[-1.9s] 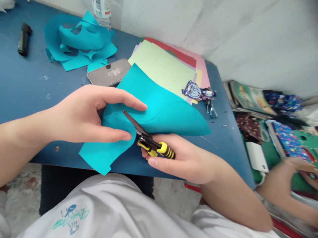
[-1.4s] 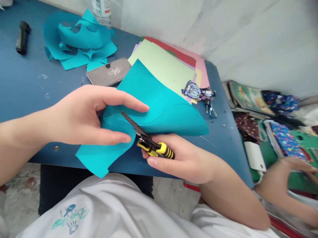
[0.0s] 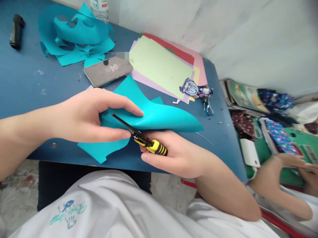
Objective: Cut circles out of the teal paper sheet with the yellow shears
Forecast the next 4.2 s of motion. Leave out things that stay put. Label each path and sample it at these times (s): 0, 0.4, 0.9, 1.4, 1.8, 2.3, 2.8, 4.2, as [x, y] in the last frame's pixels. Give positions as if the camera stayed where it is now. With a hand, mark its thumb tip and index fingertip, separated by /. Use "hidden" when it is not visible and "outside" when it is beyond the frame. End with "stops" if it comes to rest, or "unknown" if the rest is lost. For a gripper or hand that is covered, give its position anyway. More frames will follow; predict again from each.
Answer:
teal paper sheet with drawn circles: [147, 118] [146, 108] [150, 100] [159, 88] [156, 89] [156, 92] stops
yellow and black shears: [143, 139] [143, 138] [146, 132] [155, 123] [152, 124] [147, 127] [147, 127] [144, 131]
left hand: [127, 131]/[141, 117] [127, 126]/[145, 101] [129, 120]/[142, 53] [130, 120]/[123, 120] [128, 117]/[118, 120] [128, 116]/[113, 122] [126, 117]/[116, 119] [127, 123]/[131, 119]
right hand: [138, 156]/[139, 155] [139, 156]/[145, 155] [140, 151]/[146, 150] [142, 146]/[150, 145] [141, 145]/[148, 145] [140, 146]/[143, 145] [140, 146]/[143, 144] [139, 148]/[136, 140]

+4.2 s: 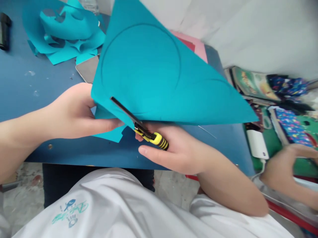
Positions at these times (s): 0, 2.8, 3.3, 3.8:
yellow and black shears: [142, 130] [150, 122] stops
right hand: [136, 147]/[133, 139] [139, 139]/[150, 143] [139, 139]/[148, 141] [141, 138]/[147, 141]

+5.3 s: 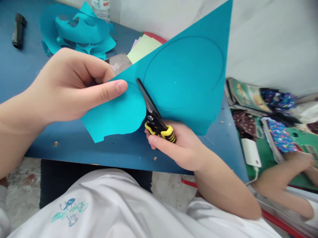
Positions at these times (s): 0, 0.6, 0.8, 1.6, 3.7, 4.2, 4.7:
teal paper sheet with drawn circles: [164, 89] [164, 90] [169, 85] [196, 61] hidden hidden [172, 84]
yellow and black shears: [155, 120] [155, 121] [162, 116] [173, 106] [164, 110] [167, 111] [168, 111]
left hand: [126, 85]/[94, 105] [49, 13]/[86, 61] [78, 6]/[93, 43] [138, 116]/[132, 113] unknown
right hand: [144, 139]/[153, 143] [144, 140]/[153, 143] [146, 135]/[154, 137] [154, 125]/[155, 123] [147, 131]/[146, 128] [147, 131]/[150, 128] [147, 130]/[150, 129]

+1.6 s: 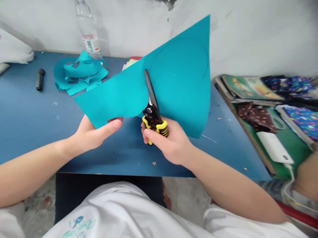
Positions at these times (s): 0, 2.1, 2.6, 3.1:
teal paper sheet with drawn circles: [157, 83] hidden hidden [138, 103]
yellow and black shears: [153, 115] [147, 119] stops
right hand: [139, 133]/[143, 131] [136, 139]/[137, 136] stops

